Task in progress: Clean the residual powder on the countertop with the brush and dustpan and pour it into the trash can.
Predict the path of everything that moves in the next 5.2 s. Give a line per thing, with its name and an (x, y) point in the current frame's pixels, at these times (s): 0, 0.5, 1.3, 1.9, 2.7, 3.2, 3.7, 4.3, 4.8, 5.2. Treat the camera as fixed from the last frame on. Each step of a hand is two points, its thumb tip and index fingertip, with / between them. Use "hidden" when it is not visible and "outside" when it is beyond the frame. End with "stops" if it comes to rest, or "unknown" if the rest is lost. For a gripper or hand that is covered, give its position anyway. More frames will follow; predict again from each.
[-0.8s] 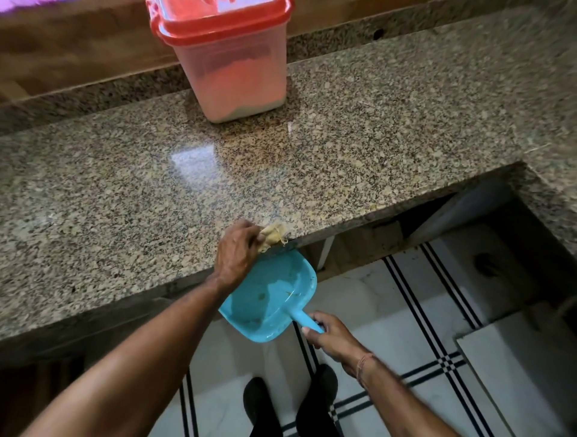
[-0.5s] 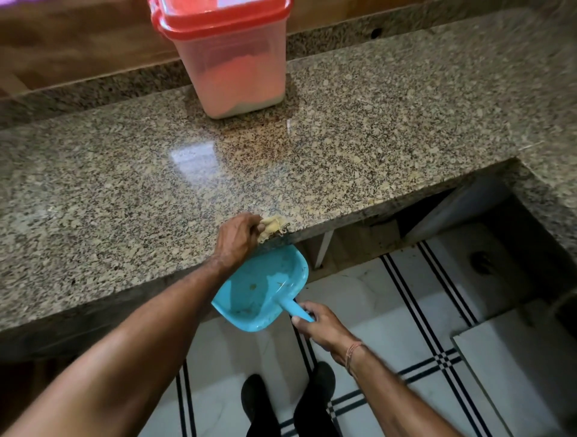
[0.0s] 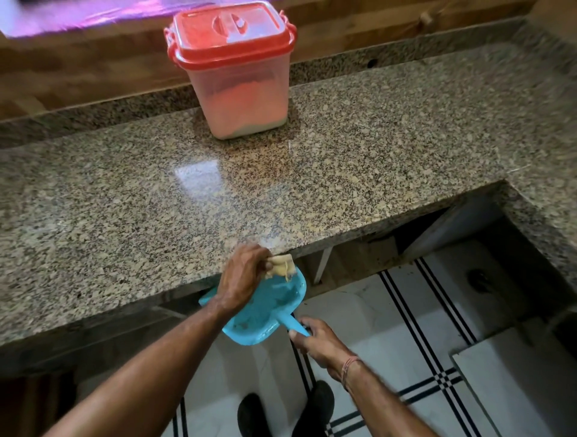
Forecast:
blue plastic dustpan: (265, 306) (258, 304) (262, 304) (268, 302) (260, 324) (109, 432) outside outside outside outside
frayed beige cleaning rag: (279, 266) (273, 249) (259, 240) (273, 238) (259, 295) (85, 432) outside outside outside outside
left hand: (271, 261)/(265, 267) (268, 246)/(264, 246) (248, 245)/(248, 241) (269, 240)/(263, 235) (252, 296)/(245, 293) outside outside outside outside outside
right hand: (291, 331)/(288, 329) (291, 331)/(288, 327) (293, 332)/(290, 328) (300, 332)/(296, 327) (290, 353)/(286, 350) outside outside outside outside outside

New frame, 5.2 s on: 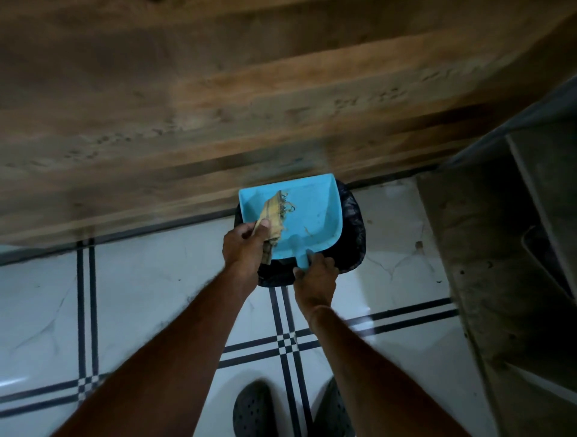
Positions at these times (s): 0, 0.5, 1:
blue plastic dustpan: (298, 221) (288, 211) (288, 211)
frayed beige cleaning rag: (271, 221) (308, 240) hidden
left hand: (267, 220)/(263, 226) (309, 231)/(315, 241) unknown
right hand: (297, 272)/(309, 256) (336, 214)/(311, 229) unknown

